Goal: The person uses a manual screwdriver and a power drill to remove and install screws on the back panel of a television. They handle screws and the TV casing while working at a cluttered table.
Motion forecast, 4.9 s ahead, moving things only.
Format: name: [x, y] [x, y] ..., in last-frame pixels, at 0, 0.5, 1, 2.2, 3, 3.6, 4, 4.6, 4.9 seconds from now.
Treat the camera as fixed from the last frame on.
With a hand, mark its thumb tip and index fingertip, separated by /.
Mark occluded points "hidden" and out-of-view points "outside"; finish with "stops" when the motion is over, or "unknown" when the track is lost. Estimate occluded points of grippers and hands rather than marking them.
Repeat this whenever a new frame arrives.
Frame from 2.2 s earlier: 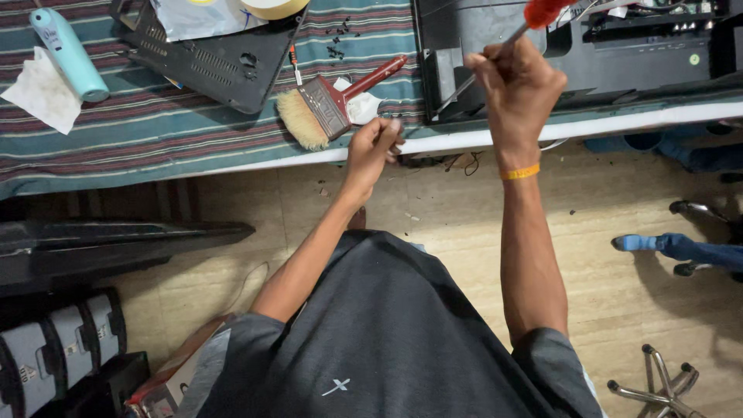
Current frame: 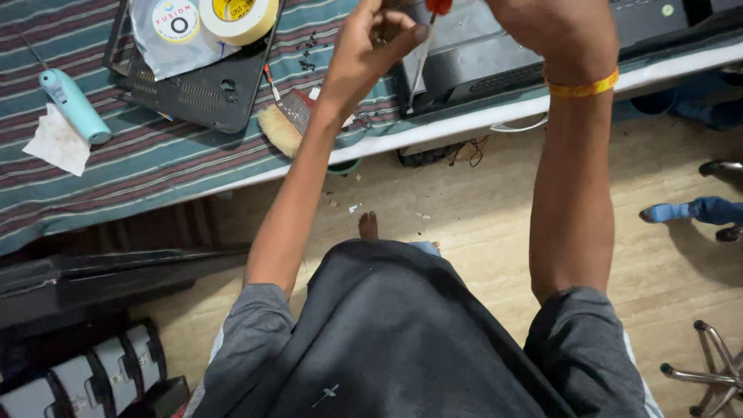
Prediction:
long red-handled screwdriver: hidden hidden [431, 44] hidden [458, 41] [612, 142] [536, 221] [525, 250] [475, 246]
left hand: [419, 38]/[413, 10] [412, 127]/[415, 63] [414, 123]/[421, 60] [415, 124]/[420, 65] [410, 125]/[414, 66] [377, 120]/[374, 107] [381, 129]/[384, 123] [394, 164]/[400, 165] [382, 148]/[390, 150]

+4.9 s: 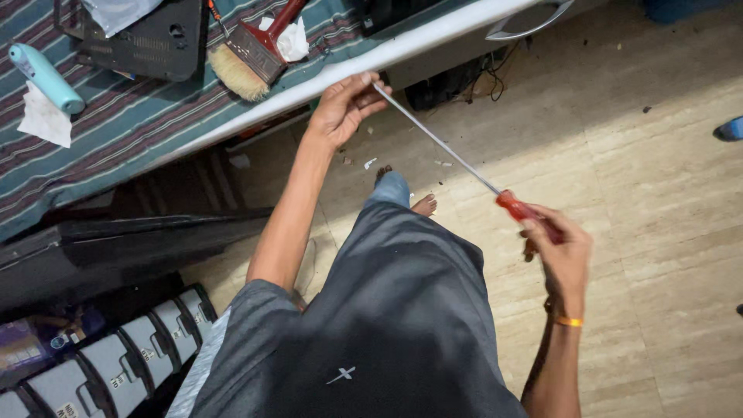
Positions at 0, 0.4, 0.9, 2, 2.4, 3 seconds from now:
long red-handled screwdriver: [478, 176] [431, 161] [420, 151] stops
left hand: [363, 78]/[374, 79] [379, 53]/[386, 53] [385, 54]/[390, 57] [404, 101]/[409, 111] [399, 93]/[409, 106] [400, 94]/[414, 107]
right hand: [523, 222]/[525, 206] [446, 207]/[453, 189] [433, 210]/[440, 193] [463, 198]/[448, 195] [452, 203]/[438, 197] [442, 204]/[436, 195]

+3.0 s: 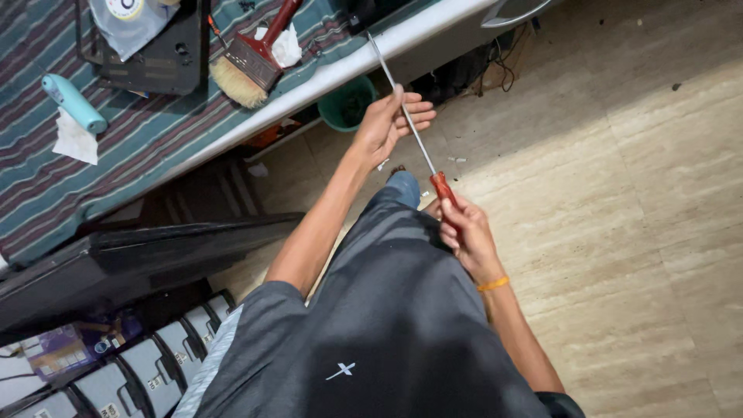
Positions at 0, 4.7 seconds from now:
left hand: [398, 91]/[414, 102] outside
right hand: [446, 197]/[441, 189] [439, 180]/[416, 191]

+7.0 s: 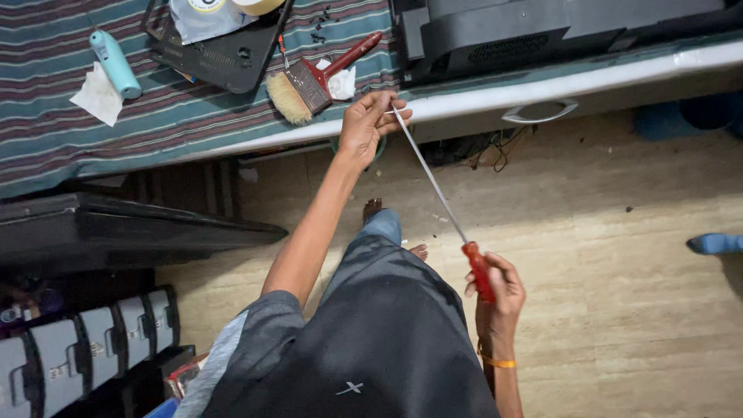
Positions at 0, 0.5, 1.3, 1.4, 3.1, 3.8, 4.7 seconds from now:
long red-handled screwdriver: [448, 211] [578, 229] [702, 91] [728, 84] hidden outside outside
black flat-screen television: [557, 26] [557, 26] [557, 26] [557, 26] outside outside outside
left hand: [382, 95]/[393, 96] [424, 129]/[433, 132] [407, 103]/[396, 97] [409, 103]/[396, 97] [397, 44]/[394, 67] outside/[397, 30] outside
right hand: [493, 266]/[488, 251] [551, 209]/[558, 195] [715, 86]/[707, 77] [742, 77]/[732, 68] unknown

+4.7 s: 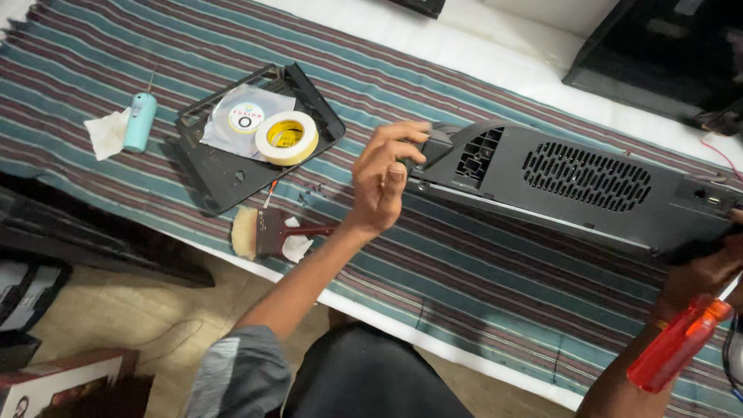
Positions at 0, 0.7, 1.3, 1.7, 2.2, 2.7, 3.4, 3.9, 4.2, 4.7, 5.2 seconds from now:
long red-handled screwdriver: [702, 319] [713, 311] outside outside outside outside outside outside outside outside outside
black flat-screen television: [580, 192] [595, 178] [636, 115] [651, 48] [635, 38] [620, 42] [608, 46] [614, 51] [597, 59] [629, 52] [657, 68]
left hand: [399, 167]/[419, 157] [413, 118]/[433, 144] [441, 13]/[468, 47] outside outside outside outside outside outside outside outside
right hand: [742, 246]/[716, 228] outside/[733, 211] outside outside outside outside outside unknown

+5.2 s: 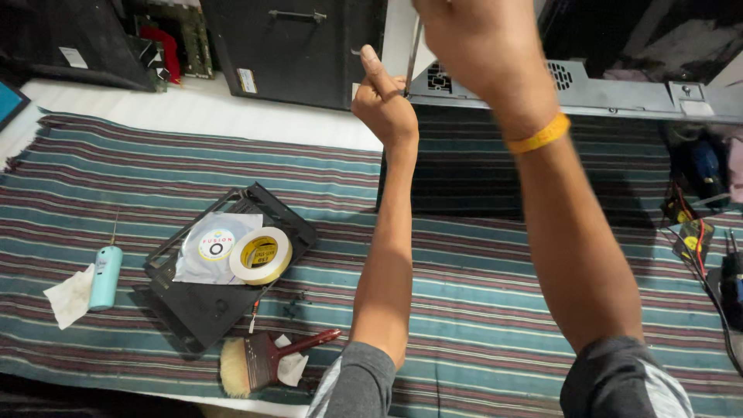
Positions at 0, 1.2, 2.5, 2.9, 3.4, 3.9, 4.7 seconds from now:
long red-handled screwdriver: [416, 41] [412, 60] outside outside outside outside outside
black flat-screen television: [563, 139] [552, 138] [584, 328] [530, 336] [541, 350] stops
left hand: [368, 55]/[405, 90] [370, 58]/[403, 86] [359, 346]/[367, 322] [363, 393]/[353, 376] [376, 417]/[373, 400] outside outside
right hand: outside/[415, 10] [404, 18]/[409, 42] outside/[567, 406] outside/[497, 417] outside outside outside

